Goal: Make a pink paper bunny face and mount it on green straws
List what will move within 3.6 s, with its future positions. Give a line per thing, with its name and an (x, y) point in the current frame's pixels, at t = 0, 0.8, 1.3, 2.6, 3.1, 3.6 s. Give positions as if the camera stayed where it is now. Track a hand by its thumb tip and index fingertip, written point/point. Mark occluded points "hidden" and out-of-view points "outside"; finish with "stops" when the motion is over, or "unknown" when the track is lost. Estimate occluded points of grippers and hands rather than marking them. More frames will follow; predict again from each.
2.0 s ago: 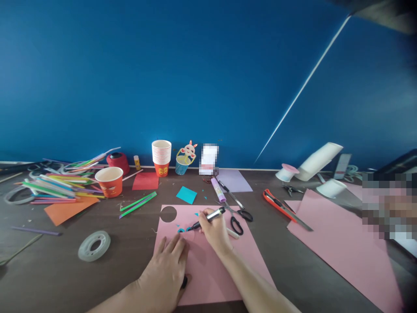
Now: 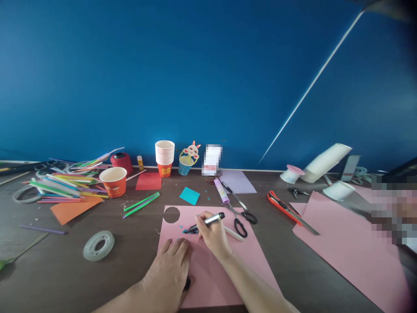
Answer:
black and silver marker: (207, 223) (206, 222) (207, 222) (228, 218) (239, 282) outside
black marker cap: (188, 283) (188, 283) (188, 283) (186, 275) (188, 293) outside
left hand: (192, 274)/(194, 250) (192, 274)/(193, 249) (193, 274)/(194, 250) (184, 265)/(194, 257) (203, 295)/(197, 307) outside
right hand: (197, 216)/(198, 225) (197, 216)/(199, 225) (198, 215)/(200, 224) (224, 206)/(221, 217) (222, 259)/(227, 281) outside

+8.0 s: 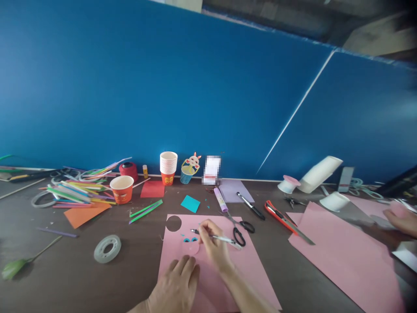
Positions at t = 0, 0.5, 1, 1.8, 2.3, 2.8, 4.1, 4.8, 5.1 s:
thin pen with black grip: (214, 237) (214, 235) (211, 237) (206, 233) (205, 234) (205, 234) (206, 233) stops
left hand: (191, 279)/(199, 266) (177, 267)/(188, 256) (178, 271)/(189, 259) (183, 273)/(191, 258) stops
right hand: (201, 224)/(201, 234) (203, 221)/(201, 232) (198, 224)/(199, 233) (193, 224)/(195, 237) (192, 225)/(195, 237) (193, 224)/(195, 237) (194, 224)/(198, 237) stops

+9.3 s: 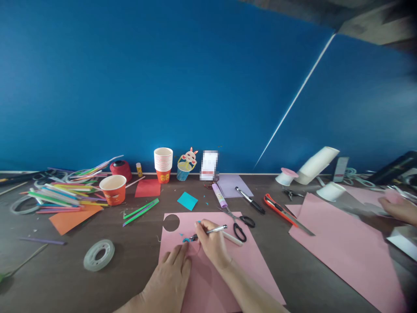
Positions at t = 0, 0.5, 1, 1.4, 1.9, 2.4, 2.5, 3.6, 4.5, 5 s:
thin pen with black grip: (208, 232) (210, 231) (210, 232) (209, 232) (210, 232) (211, 232) (211, 232) (219, 234) (214, 234) (213, 233)
left hand: (181, 278)/(190, 259) (181, 274)/(190, 259) (186, 276)/(190, 259) (186, 274)/(189, 260) (185, 276)/(189, 260) (183, 274)/(190, 259) (182, 274)/(189, 258) (178, 276)/(194, 259) (200, 281)/(206, 253) (199, 274)/(202, 253)
right hand: (197, 222)/(201, 236) (198, 222)/(202, 236) (198, 222)/(203, 236) (197, 223)/(202, 236) (198, 222)/(203, 236) (199, 223)/(203, 236) (199, 223)/(203, 237) (206, 222)/(208, 235) (200, 222)/(202, 237) (201, 222)/(202, 237)

